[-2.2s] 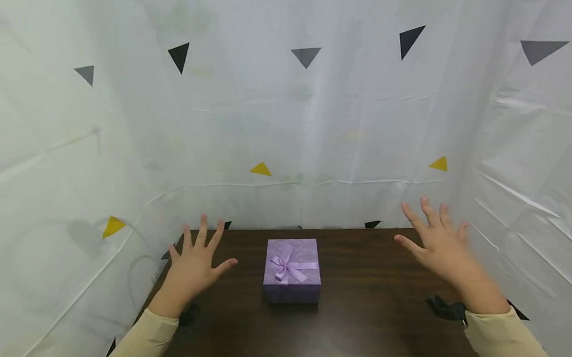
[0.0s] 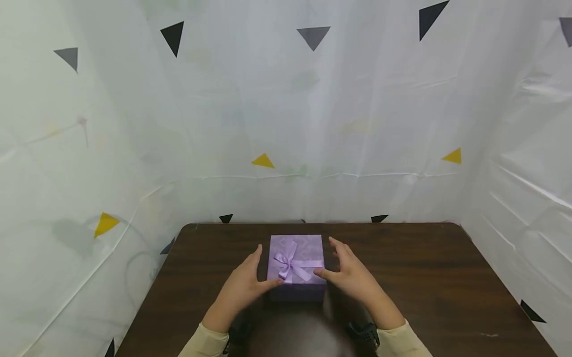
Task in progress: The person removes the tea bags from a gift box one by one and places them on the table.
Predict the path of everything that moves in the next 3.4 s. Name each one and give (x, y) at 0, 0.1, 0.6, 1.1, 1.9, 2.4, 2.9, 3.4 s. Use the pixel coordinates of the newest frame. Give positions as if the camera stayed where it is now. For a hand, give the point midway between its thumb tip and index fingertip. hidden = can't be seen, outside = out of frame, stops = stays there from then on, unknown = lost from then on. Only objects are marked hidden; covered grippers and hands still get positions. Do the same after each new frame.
purple gift box lid with bow: (296, 261) (296, 261) (297, 261) (300, 260) (299, 250) (296, 247) (288, 241) (272, 241)
left hand: (274, 258) (276, 262) (281, 265) (283, 265) (281, 258) (277, 255) (270, 251) (255, 249)
right hand: (323, 249) (321, 252) (319, 260) (321, 260) (320, 254) (317, 254) (313, 251) (299, 252)

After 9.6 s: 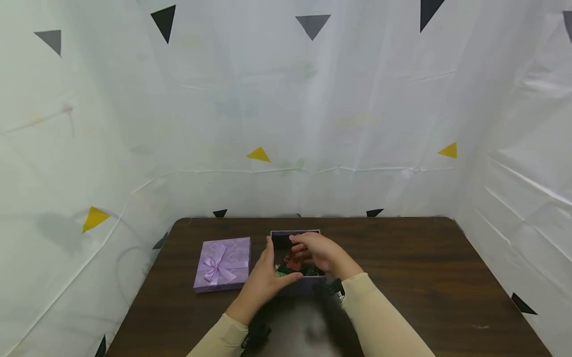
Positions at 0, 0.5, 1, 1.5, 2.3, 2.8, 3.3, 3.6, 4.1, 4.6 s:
red-orange tea bag: (294, 262) (294, 262) (290, 265) (287, 264) (284, 260) (286, 251) (288, 240) (295, 247) (314, 256) (352, 242)
right hand: (292, 237) (287, 247) (287, 251) (286, 258) (287, 253) (287, 244) (296, 233) (299, 253) (327, 259) (360, 240)

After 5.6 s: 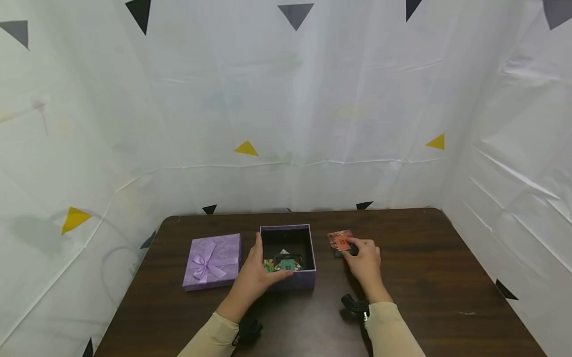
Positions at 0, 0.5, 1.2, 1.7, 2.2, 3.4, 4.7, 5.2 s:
right hand: (345, 242) (341, 242) (341, 241) (347, 239) (343, 230) (289, 233) (282, 253) (286, 253)

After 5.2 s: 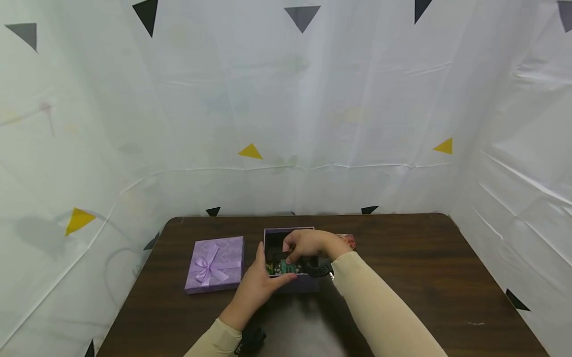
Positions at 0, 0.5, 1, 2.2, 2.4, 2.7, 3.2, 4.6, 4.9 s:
teal and black floral tea bag: (288, 265) (284, 258) (283, 248) (332, 229) (348, 231) (365, 238) (381, 238) (375, 248) (374, 248)
right hand: (289, 257) (287, 243) (286, 233) (337, 225) (353, 228) (370, 232) (386, 236) (374, 245) (374, 245)

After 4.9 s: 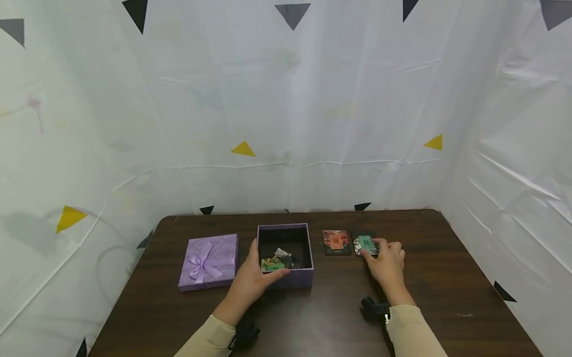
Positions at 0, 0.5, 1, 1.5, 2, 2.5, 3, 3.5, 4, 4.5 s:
right hand: (367, 241) (375, 239) (373, 233) (331, 230) (294, 230) (274, 227) (272, 239) (272, 244) (274, 251) (274, 249)

